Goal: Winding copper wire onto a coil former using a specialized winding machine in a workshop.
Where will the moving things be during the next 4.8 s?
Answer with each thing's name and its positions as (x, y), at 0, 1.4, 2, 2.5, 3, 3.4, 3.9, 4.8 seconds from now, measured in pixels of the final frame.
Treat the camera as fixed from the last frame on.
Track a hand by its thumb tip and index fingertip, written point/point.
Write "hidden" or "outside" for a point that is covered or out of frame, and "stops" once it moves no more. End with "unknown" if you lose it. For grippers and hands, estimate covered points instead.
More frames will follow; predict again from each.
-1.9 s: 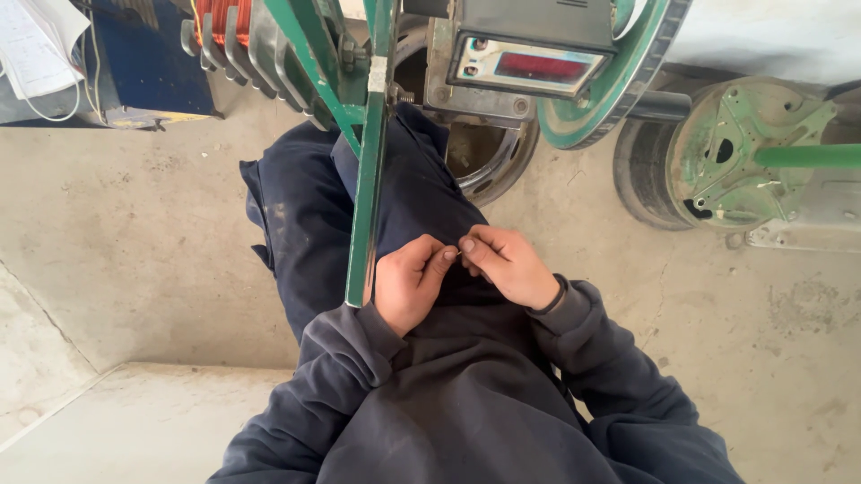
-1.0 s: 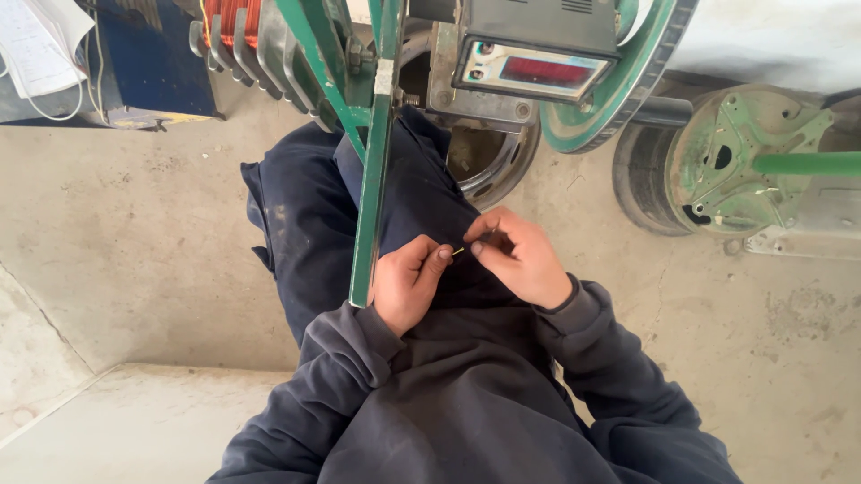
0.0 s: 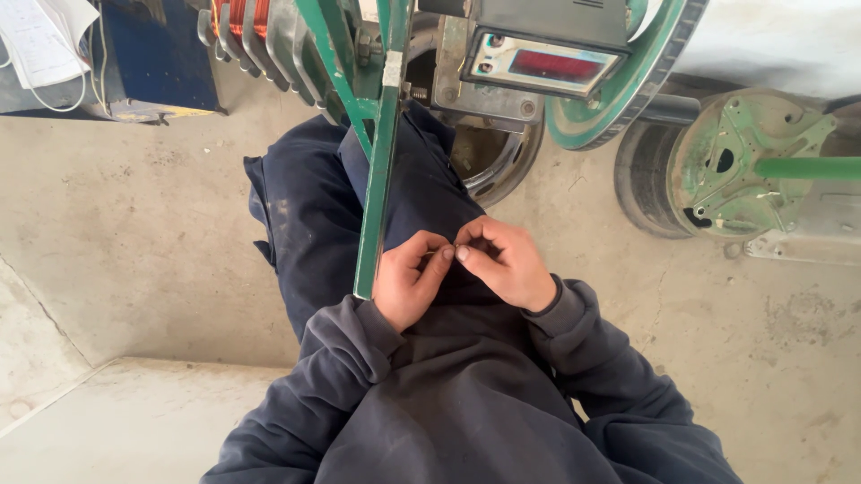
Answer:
yellow tie string: (453, 249) (451, 258) (445, 260) (442, 263) (451, 250) (472, 273) (330, 264) (403, 300)
left hand: (450, 252)/(449, 247) (443, 262)/(442, 254) (438, 260)/(437, 253) (436, 257)/(434, 250) (447, 312)/(456, 300) (469, 382)/(483, 376) (319, 309)/(322, 297) (396, 304)/(399, 301)
right hand: (462, 250)/(461, 246) (461, 255)/(460, 255) (454, 259)/(454, 258) (453, 260)/(454, 257) (463, 241)/(459, 238) (477, 200)/(472, 199) (529, 164)/(524, 165) (418, 285)/(406, 251)

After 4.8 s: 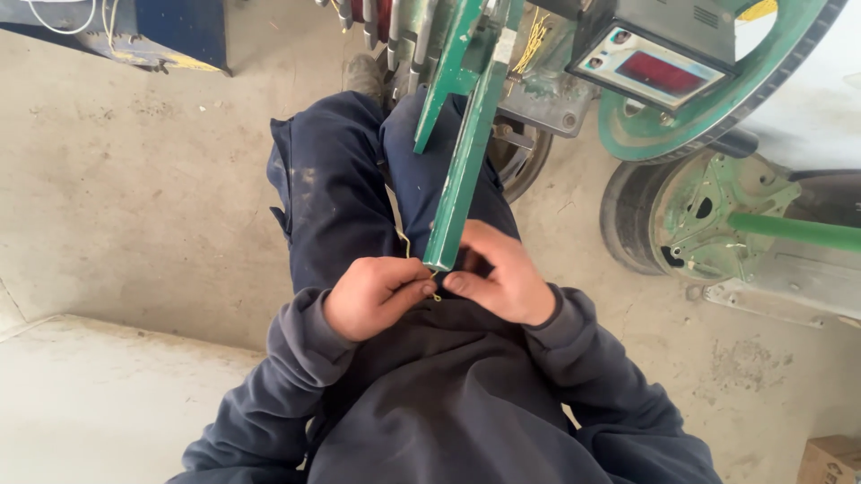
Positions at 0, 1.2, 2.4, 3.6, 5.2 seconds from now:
yellow tie string: (435, 285) (409, 234) hidden (351, 253) outside
yellow tie string: hidden (475, 243) (493, 195) stops
coil former with green arms and copper windings: (444, 40) (444, 40) outside outside outside
left hand: (428, 288)/(429, 286) (411, 268)/(403, 270) (412, 146)/(407, 136) (327, 249)/(318, 223) outside
right hand: (453, 272)/(446, 236) (510, 230)/(508, 226) (499, 180)/(494, 158) (375, 269)/(383, 261) outside

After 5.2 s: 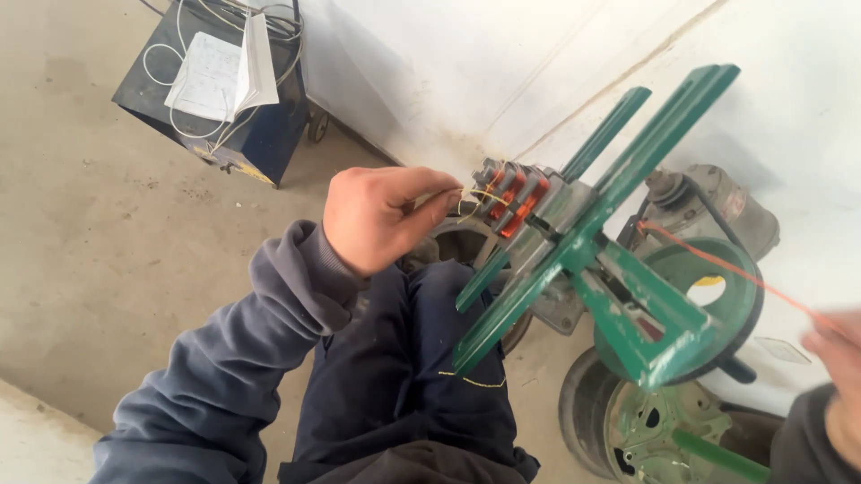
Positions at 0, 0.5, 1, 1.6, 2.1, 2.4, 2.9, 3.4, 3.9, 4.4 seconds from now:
yellow tie string: (479, 196) (471, 191) (469, 197) (479, 201) (479, 202) (474, 214) (496, 221) (520, 228) (507, 263) (524, 231)
orange threading wire: (733, 269) (564, 217) (539, 216) (534, 218) (535, 220) (531, 222) (544, 223) (563, 229) (587, 301) (598, 268)
left hand: (451, 199)/(452, 184) (448, 197)/(452, 184) (449, 202)/(451, 193) (462, 200)/(462, 189) (477, 197)/(467, 185) (488, 207)/(486, 192) (492, 232)/(513, 198) (502, 230)/(509, 207) (498, 229)/(512, 208) (524, 245)/(549, 200)
right hand: (817, 354)/(818, 350) (612, 234)/(613, 209) (580, 240)/(574, 216) (579, 251)/(550, 233) (584, 254)/(550, 235) (587, 258)/(546, 235) (596, 263)/(564, 238) (615, 261)/(599, 237) (664, 339)/(681, 321) (660, 297)/(681, 274)

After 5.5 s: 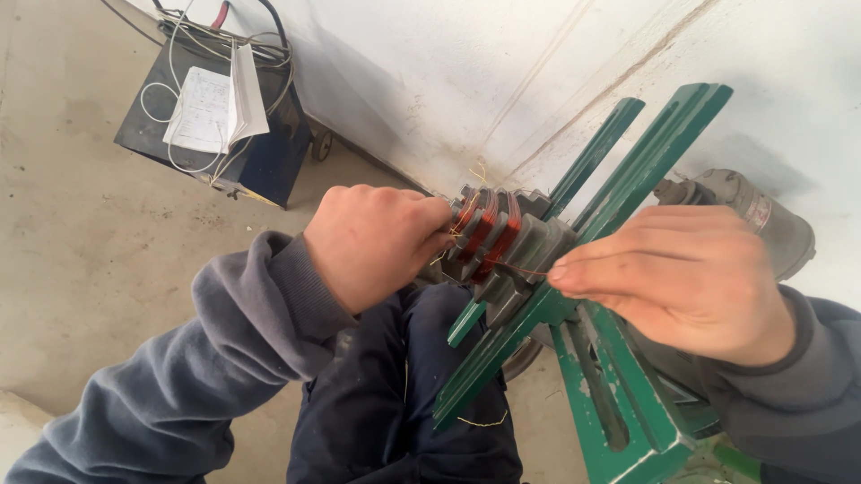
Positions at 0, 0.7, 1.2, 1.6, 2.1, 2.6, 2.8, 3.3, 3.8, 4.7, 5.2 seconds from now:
yellow tie string: (453, 234) (451, 235) (455, 239) (456, 237) hidden hidden hidden (484, 259) (476, 251) (449, 261) (455, 270)
orange threading wire: (518, 269) (503, 268) (503, 264) (506, 262) (508, 267) (518, 270) (527, 273) (533, 274) (555, 412) hidden hidden
left hand: (447, 237)/(429, 230) (441, 235)/(443, 218) (447, 241)/(446, 230) (448, 244)/(447, 229) (458, 238)/(452, 215) (470, 252)/(464, 229) (472, 258)/(466, 233) (471, 264)/(479, 241) (470, 261)/(476, 244) (439, 272)/(439, 258) (456, 280)/(454, 266)
right hand: (579, 292)/(566, 269) (544, 290)/(525, 274) (535, 298)/(524, 278) (542, 302)/(525, 277) (549, 292)/(521, 280) (578, 305)/(540, 282) (598, 307)/(553, 280) (582, 295)/(565, 281) (709, 412)/(736, 415) (671, 326)/(648, 277) (478, 279)/(475, 267)

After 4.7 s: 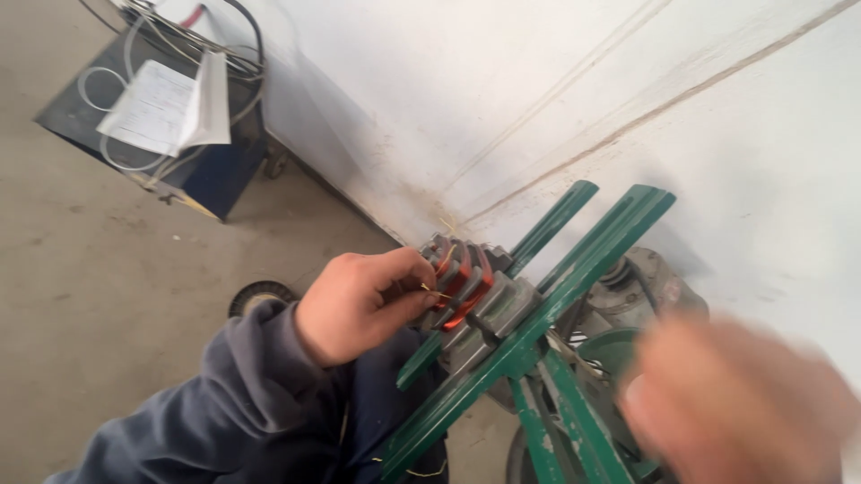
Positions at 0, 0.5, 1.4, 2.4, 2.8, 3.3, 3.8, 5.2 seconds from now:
yellow tie string: (436, 292) (442, 301) (475, 299) (435, 317) (455, 294) (455, 292) (459, 291) (468, 299)
left hand: (426, 301)/(427, 288) (441, 311)/(441, 297) (451, 315)/(462, 322) (445, 315)/(450, 310) (437, 306)/(445, 302) (430, 308)/(442, 294) (442, 319)/(451, 317) (458, 301)/(448, 262)
right hand: (625, 378)/(612, 333) (461, 313)/(460, 301) (493, 313)/(497, 299) (474, 317)/(467, 291) (471, 301)/(471, 292) (477, 316)/(484, 302) (473, 302)/(475, 291) (486, 296)/(509, 296)

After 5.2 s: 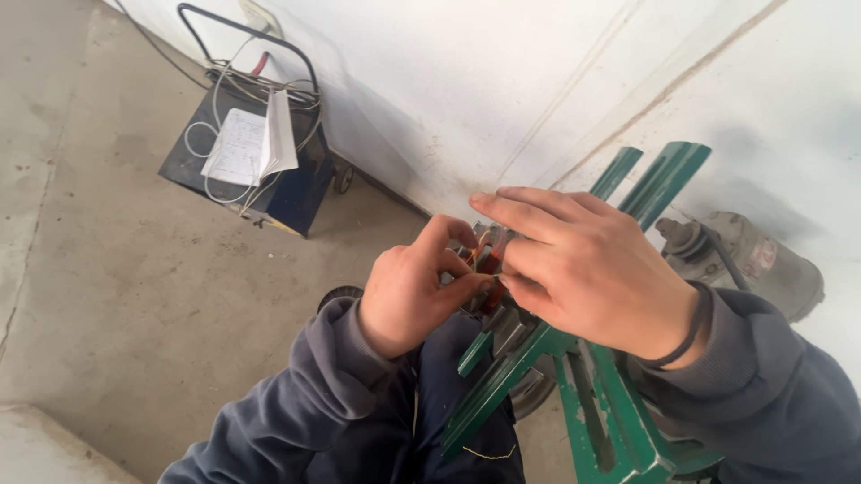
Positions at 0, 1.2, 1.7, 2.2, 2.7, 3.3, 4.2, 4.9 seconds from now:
yellow tie string: (490, 277) (468, 280) (461, 274) (465, 272) (463, 273) (465, 283) (455, 260) (455, 260)
yellow tie string: (488, 456) (488, 456) (488, 456) (488, 456) (488, 456) (488, 456) outside outside
left hand: (482, 281)/(468, 244) (461, 291)/(455, 283) (464, 286)/(455, 279) (456, 285)/(469, 288) (458, 290)/(465, 289) (447, 316)/(462, 307) outside outside/(474, 479)
right hand: (506, 272)/(529, 269) (492, 298)/(497, 288) (484, 296)/(489, 286) (490, 279)/(469, 255) (488, 286)/(478, 268) (507, 233)/(526, 237) (519, 480)/(523, 452) outside

